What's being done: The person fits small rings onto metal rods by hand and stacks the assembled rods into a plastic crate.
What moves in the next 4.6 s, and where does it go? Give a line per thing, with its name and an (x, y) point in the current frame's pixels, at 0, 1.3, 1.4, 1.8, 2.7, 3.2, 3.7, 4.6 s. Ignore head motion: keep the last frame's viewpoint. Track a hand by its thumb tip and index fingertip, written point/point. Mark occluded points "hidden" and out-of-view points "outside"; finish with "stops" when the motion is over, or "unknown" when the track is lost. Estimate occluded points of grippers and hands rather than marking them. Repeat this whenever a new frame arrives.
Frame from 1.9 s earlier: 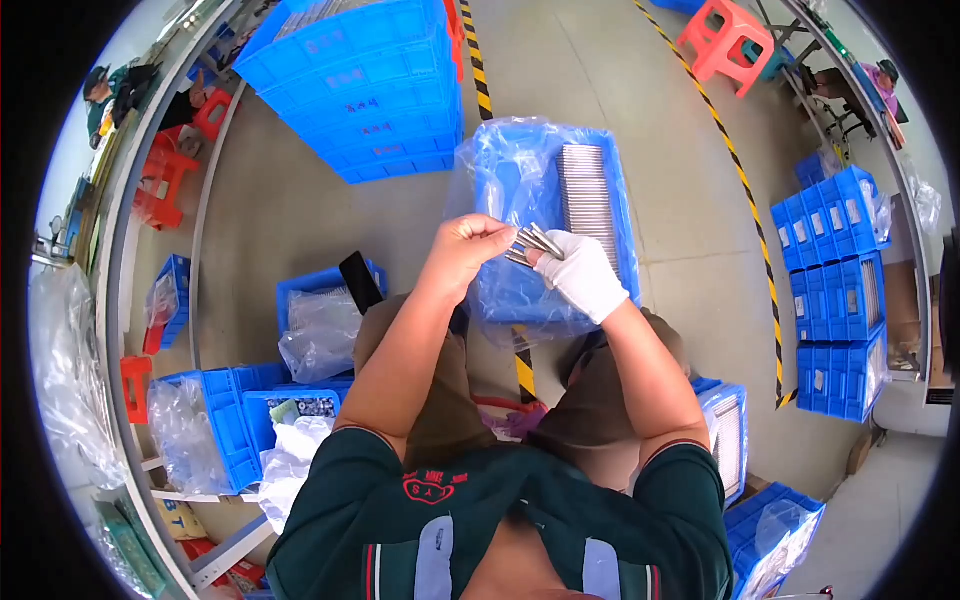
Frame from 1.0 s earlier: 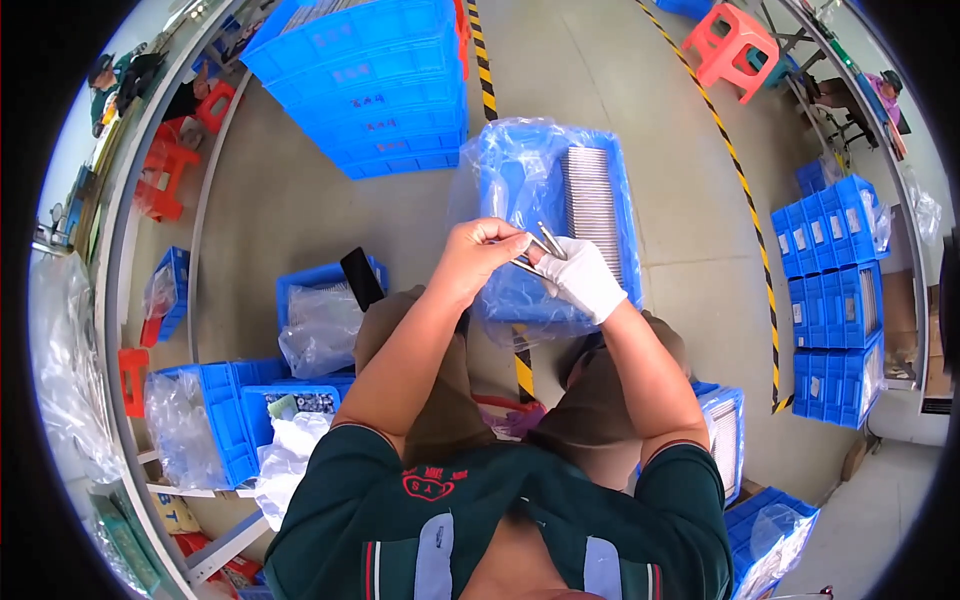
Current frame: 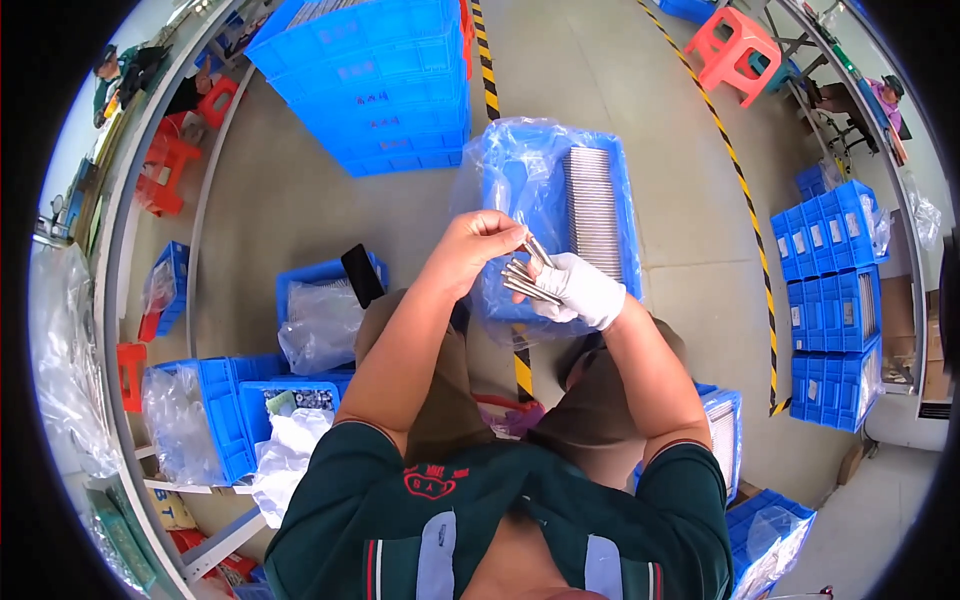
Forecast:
bunch of silver metal rods: (530, 274) (529, 279) (528, 281) (525, 286) (554, 224) (562, 233) (551, 278) (575, 231)
left hand: (520, 230)/(523, 235) (510, 234)/(514, 239) (508, 231)/(511, 234) (517, 244)/(521, 244) (535, 212)/(548, 209) (543, 216)/(554, 225) (568, 227)/(559, 228) (532, 209)/(539, 226)
right hand: (530, 262)/(522, 295) (526, 264)/(518, 299) (524, 266)/(517, 301) (519, 271)/(515, 303) (537, 208)/(542, 201) (577, 195)/(560, 207) (535, 265)/(529, 279) (572, 233)/(570, 240)

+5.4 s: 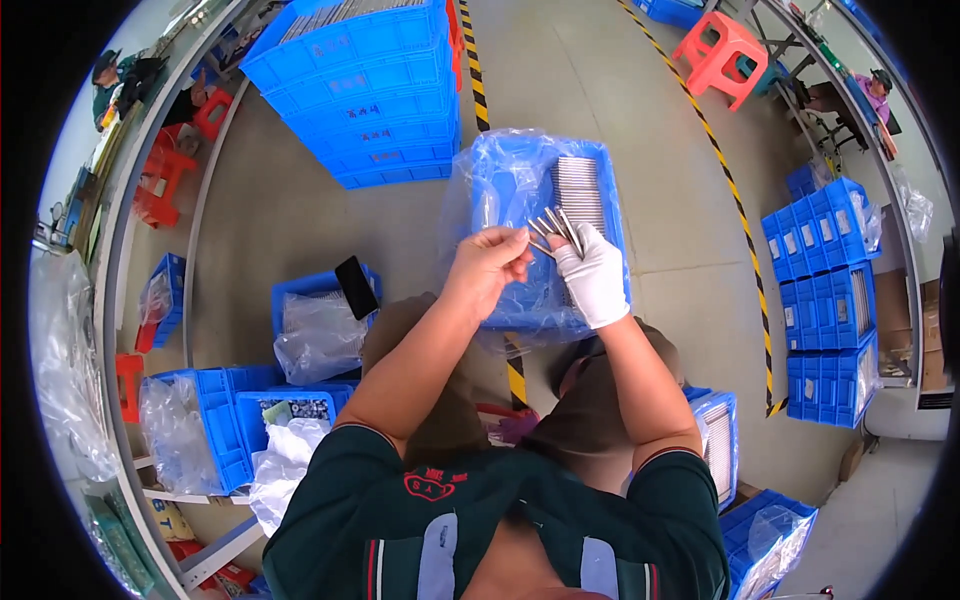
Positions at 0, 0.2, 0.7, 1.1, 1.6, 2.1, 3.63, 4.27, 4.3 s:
bunch of silver metal rods: (558, 235) (551, 241) (552, 245) (545, 249) (545, 251) (543, 259) (532, 265) stops
right hand: (556, 238)/(562, 238) (550, 244)/(556, 246) (552, 250)/(556, 243) (546, 253)/(553, 253) (543, 252)/(553, 257) (540, 257)/(545, 272) (527, 259)/(531, 279) stops

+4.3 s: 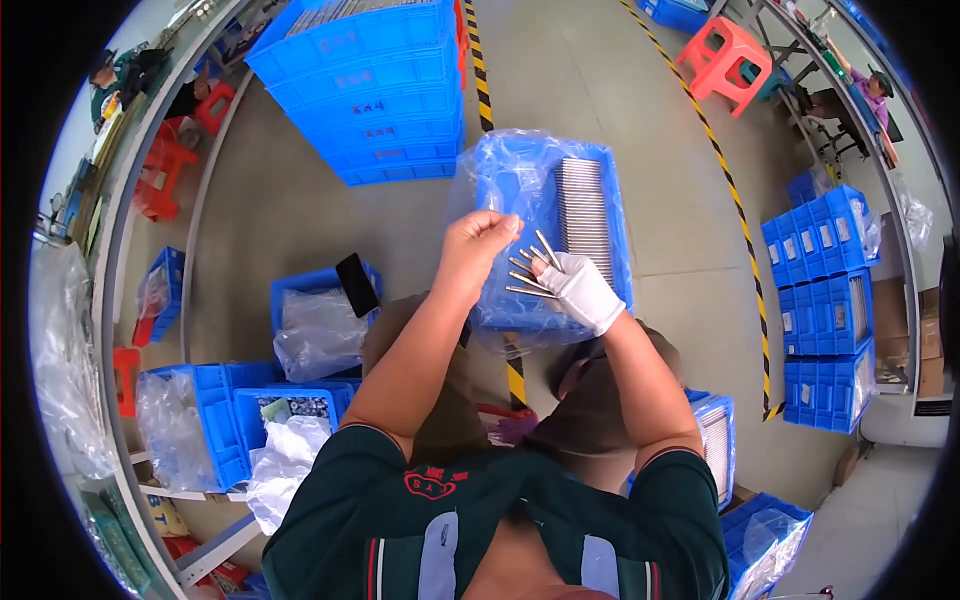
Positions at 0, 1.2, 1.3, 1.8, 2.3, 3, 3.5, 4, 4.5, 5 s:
bunch of silver metal rods: (535, 270) (528, 282) (530, 241) (581, 175) (584, 182) (585, 174) (589, 173) (596, 174) (580, 170) (579, 170)
left hand: (519, 224)/(523, 228) (535, 233)/(542, 243) (502, 212)/(512, 220) (515, 234)/(527, 244) (513, 231)/(526, 242) (513, 231)/(524, 243) (515, 233)/(527, 245) (510, 234)/(521, 244) (516, 236)/(527, 248) (508, 226)/(520, 238)
right hand: (533, 263)/(537, 284) (508, 298)/(513, 296) (524, 258)/(528, 261) (576, 182)/(582, 178) (591, 191)/(589, 177) (596, 186)/(597, 184) (598, 183)/(599, 183) (595, 178)/(596, 180) (558, 213)/(569, 182) (586, 212)/(592, 190)

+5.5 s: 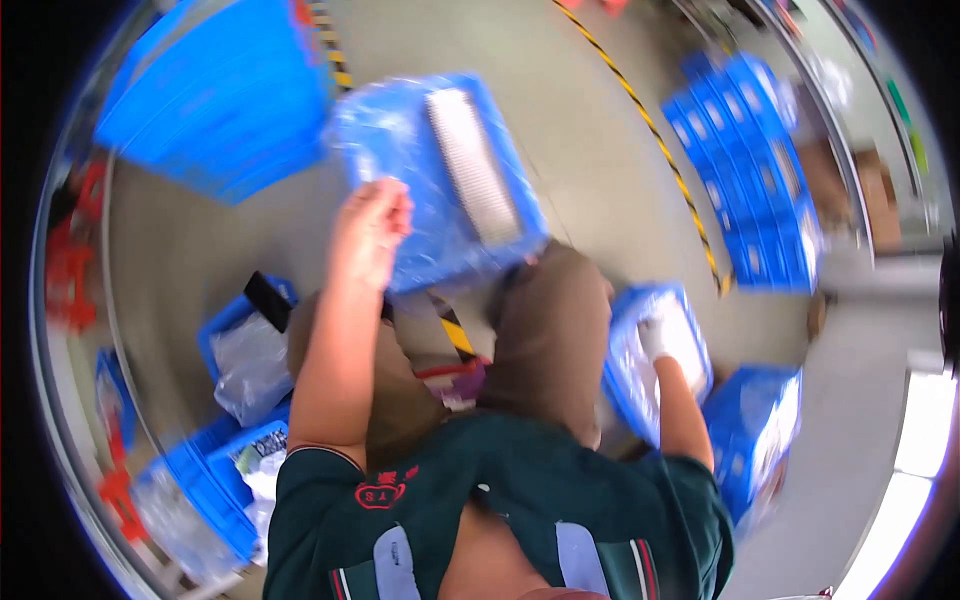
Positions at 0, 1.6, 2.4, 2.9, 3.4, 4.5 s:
left hand: (378, 184)/(389, 190) (408, 197)/(411, 206) unknown

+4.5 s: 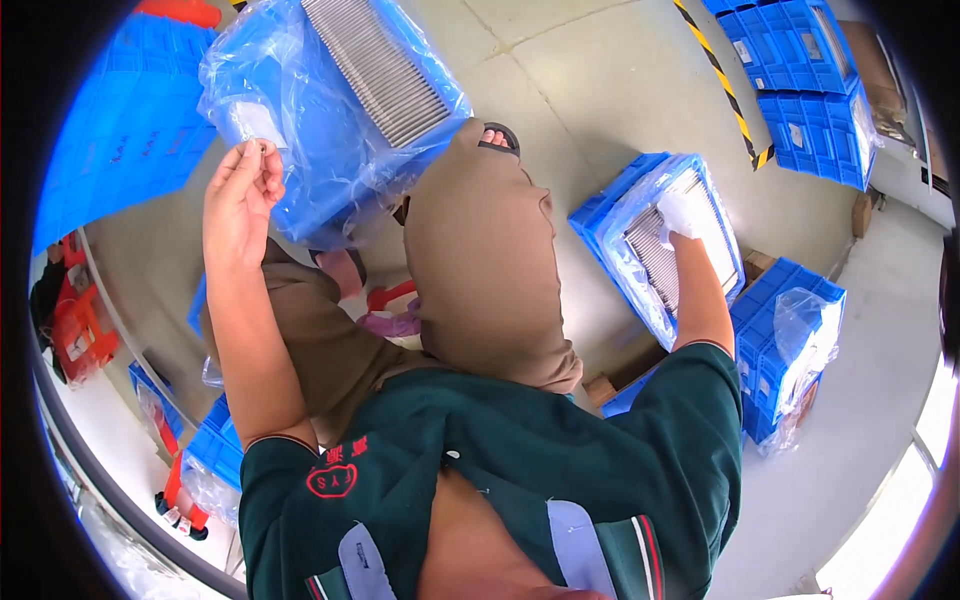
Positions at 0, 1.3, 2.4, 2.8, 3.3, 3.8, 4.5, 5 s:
bunch of silver metal rods: hidden (660, 204) (263, 113) (259, 116) (252, 119) (246, 129) (256, 145) (258, 165)
left hand: (251, 144)/(267, 147) (232, 136)/(253, 144) (209, 156)/(227, 155) (218, 158)/(230, 159) (211, 164)/(224, 161) (217, 161)/(229, 160) (222, 161)/(233, 161) (207, 168)/(224, 164)
right hand: (661, 211)/(661, 209) (653, 211)/(646, 208) (262, 127)/(273, 126) (259, 131)/(269, 119) (253, 135)/(265, 126) (249, 145)/(261, 131) (259, 156)/(270, 143) (248, 168)/(273, 178)

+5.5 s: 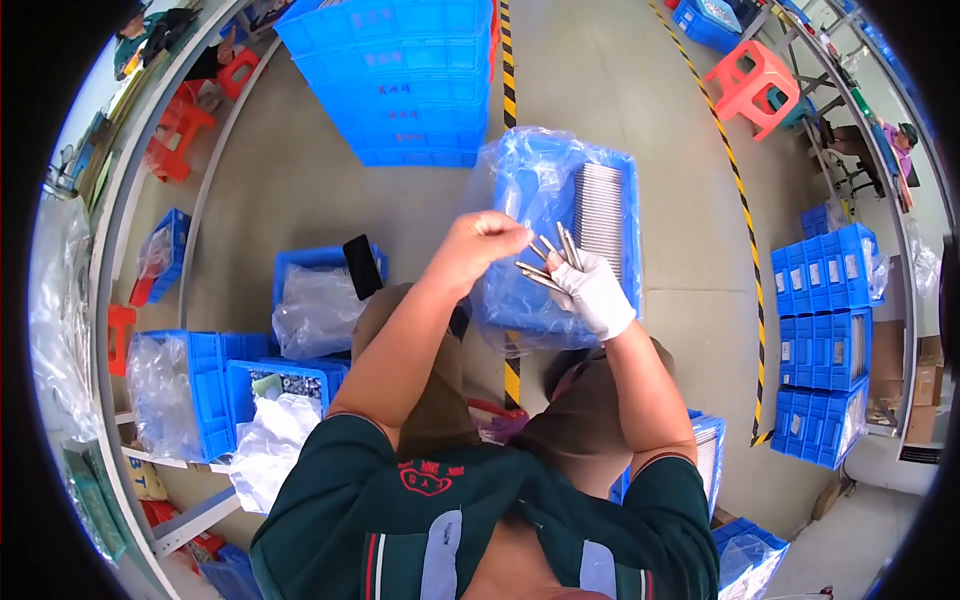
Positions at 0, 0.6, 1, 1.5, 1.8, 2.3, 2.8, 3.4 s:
bunch of silver metal rods: (552, 261) (542, 266) (537, 284) (536, 291) (529, 295) (541, 270) (568, 227) (558, 241)
left hand: (529, 237)/(530, 240) (528, 233)/(529, 236) (525, 238)/(528, 245) (518, 232)/(522, 233) (527, 250)/(528, 253) (506, 200)/(512, 202) (537, 219)/(555, 214) (539, 212)/(542, 228)
right hand: (549, 259)/(551, 278) (542, 261)/(542, 281) (541, 277)/(531, 310) (537, 282)/(531, 318) (530, 284)/(523, 320) (553, 265)/(529, 293) (549, 220)/(556, 215) (578, 213)/(562, 227)

